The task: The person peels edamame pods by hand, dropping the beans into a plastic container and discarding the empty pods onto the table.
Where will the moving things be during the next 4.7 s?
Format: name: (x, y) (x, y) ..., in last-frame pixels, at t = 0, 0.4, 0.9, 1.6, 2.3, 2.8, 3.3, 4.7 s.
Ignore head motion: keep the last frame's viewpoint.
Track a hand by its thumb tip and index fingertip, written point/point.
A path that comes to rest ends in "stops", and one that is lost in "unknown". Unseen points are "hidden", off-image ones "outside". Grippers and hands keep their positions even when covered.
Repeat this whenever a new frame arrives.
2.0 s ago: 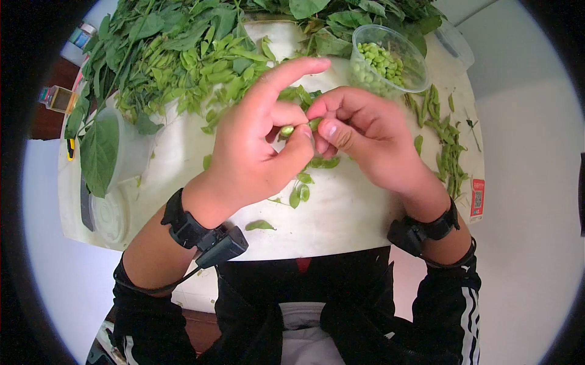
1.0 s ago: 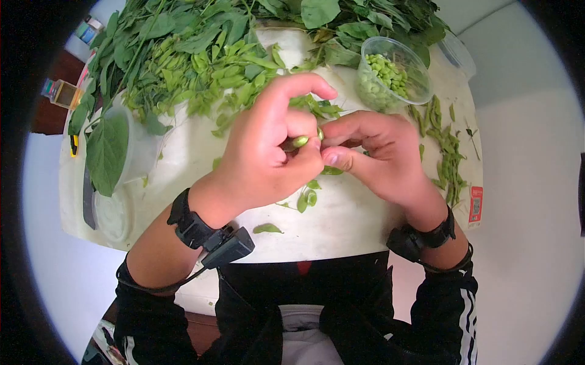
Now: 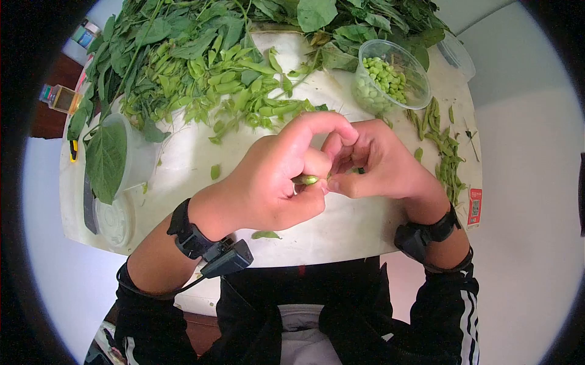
green edamame pod: (311, 180) (315, 184) (316, 165) (324, 134) (329, 140) (323, 146) (310, 121) (329, 124)
left hand: (313, 182)/(337, 125) (317, 181)/(349, 131) (314, 172)/(334, 128) (322, 140)/(314, 154) (325, 149)/(317, 145) (330, 158)/(323, 145) (322, 134)/(309, 131) (319, 120)/(325, 85)
right hand: (327, 187)/(326, 170) (326, 187)/(326, 173) (333, 165)/(333, 158) (331, 150)/(323, 135) (326, 149)/(335, 145) (327, 139)/(335, 140) (337, 127)/(343, 111) (332, 133)/(336, 124)

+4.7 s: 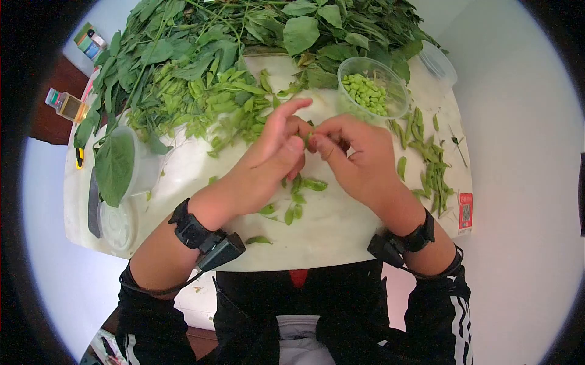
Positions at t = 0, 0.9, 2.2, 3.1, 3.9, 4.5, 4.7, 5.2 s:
green edamame pod: (310, 137) (312, 129) (320, 149) (312, 161) (309, 151) (305, 153) (305, 155) (309, 142)
left hand: (296, 133)/(307, 102) (295, 131)/(299, 127) (315, 154)/(309, 170) (301, 145)/(299, 164) (303, 148)/(318, 140) (309, 162)/(320, 131) (309, 166)/(321, 130) (295, 149)/(301, 138)
right hand: (313, 145)/(317, 137) (310, 141)/(323, 137) (309, 163)/(326, 167) (305, 171)/(317, 167) (311, 161)/(321, 160) (313, 153)/(316, 168) (313, 157)/(315, 170) (333, 136)/(337, 154)

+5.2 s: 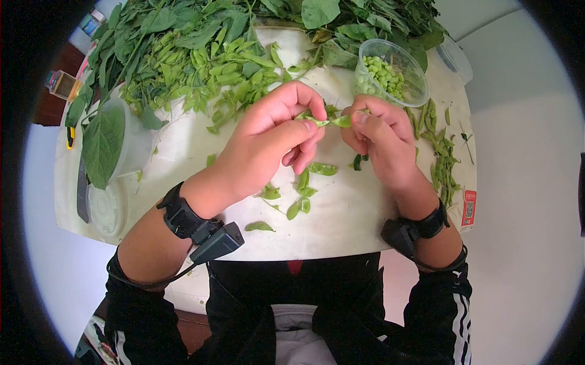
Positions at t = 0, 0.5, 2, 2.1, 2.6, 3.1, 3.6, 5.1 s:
green edamame pod: (327, 121) (331, 118) (327, 131) (327, 132) (326, 132) (326, 117) (323, 127) (325, 140)
left hand: (313, 127)/(320, 116) (324, 126)/(324, 116) (326, 146)/(315, 141) (326, 147)/(313, 142) (321, 147)/(307, 145) (313, 138)/(306, 144) (319, 136)/(302, 142) (313, 121)/(316, 153)
right hand: (354, 117)/(356, 137) (330, 122)/(326, 119) (332, 135)/(331, 132) (329, 139)/(329, 138) (329, 133)/(330, 130) (347, 111)/(346, 104) (332, 131)/(331, 121) (342, 150)/(342, 146)

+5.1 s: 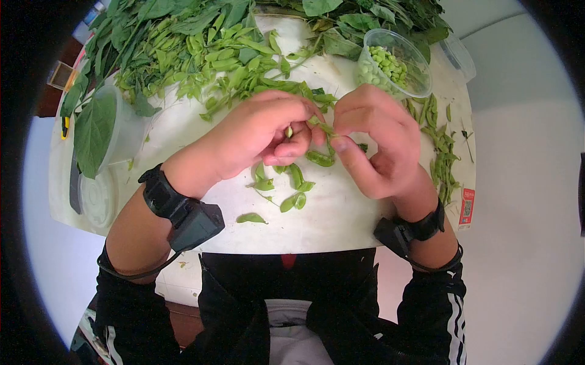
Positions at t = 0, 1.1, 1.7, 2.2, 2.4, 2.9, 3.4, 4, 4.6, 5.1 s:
green edamame pod: hidden hidden hidden (435, 106) (435, 106) (439, 104) (457, 105) (320, 99) (313, 97) (308, 121)
left hand: (311, 108)/(314, 142) (290, 57)/(350, 95) (320, 87)/(332, 85) (319, 106)/(328, 91) (315, 130)/(328, 91) (320, 146)/(337, 117) (330, 145)/(337, 131) (304, 84)/(309, 80) (317, 104)/(317, 94) (311, 110)/(313, 103)
right hand: (341, 140)/(341, 135) (320, 132)/(320, 116) (425, 64)/(423, 55) (437, 120)/(448, 113) (429, 118)/(441, 111) (446, 116)/(449, 108) (455, 113)/(460, 104) (313, 127)/(328, 123) (315, 132)/(325, 128) (325, 139)/(331, 138)

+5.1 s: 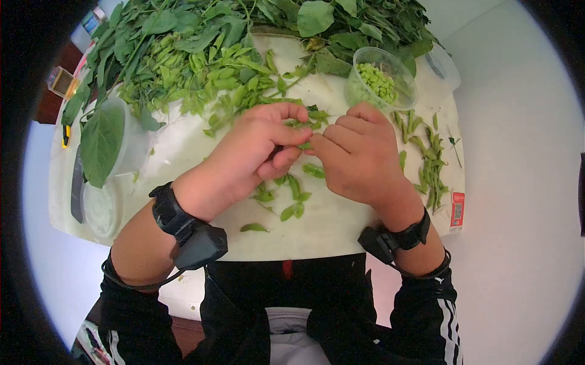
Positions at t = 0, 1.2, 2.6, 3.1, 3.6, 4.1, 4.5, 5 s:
green edamame pod: (304, 137) (309, 130) (294, 126) (296, 135) (299, 134) (291, 115) (293, 121) (307, 119)
shelled green bean: hidden hidden hidden hidden (311, 155) (308, 129) (313, 131) (398, 84)
left hand: (307, 127)/(307, 120) (308, 117)/(310, 103) (300, 141)/(300, 81) (302, 154)/(311, 95) (304, 153)/(313, 94) (300, 127)/(296, 86) (308, 130)/(306, 94) (317, 129)/(309, 105)
right hand: (320, 152)/(325, 151) (315, 132)/(323, 153) (303, 157)/(309, 152) (304, 160)/(313, 163) (318, 151)/(316, 159) (318, 136)/(316, 124) (318, 144)/(320, 134) (390, 88)/(391, 76)

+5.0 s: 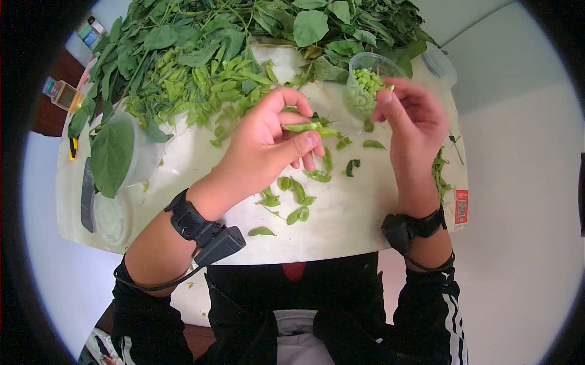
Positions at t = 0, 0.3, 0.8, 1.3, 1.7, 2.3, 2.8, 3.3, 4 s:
green edamame pod: (307, 128) (316, 135) (331, 137) (333, 152) (331, 141) (332, 143) (328, 142) (331, 135) (339, 127)
left hand: (317, 136)/(308, 114) (320, 139)/(316, 127) (317, 129)/(315, 132) (321, 141)/(305, 159) (328, 145)/(301, 165) (325, 148)/(304, 164) (314, 143)/(301, 153) (307, 148)/(297, 151) (304, 125)/(310, 111)
right hand: (384, 93)/(384, 81) (388, 91)/(392, 72) (323, 148)/(325, 141) (335, 156)/(325, 168) (325, 147)/(332, 150) (320, 154)/(326, 158) (325, 145)/(326, 156) (333, 137)/(327, 151) (348, 123)/(338, 135)

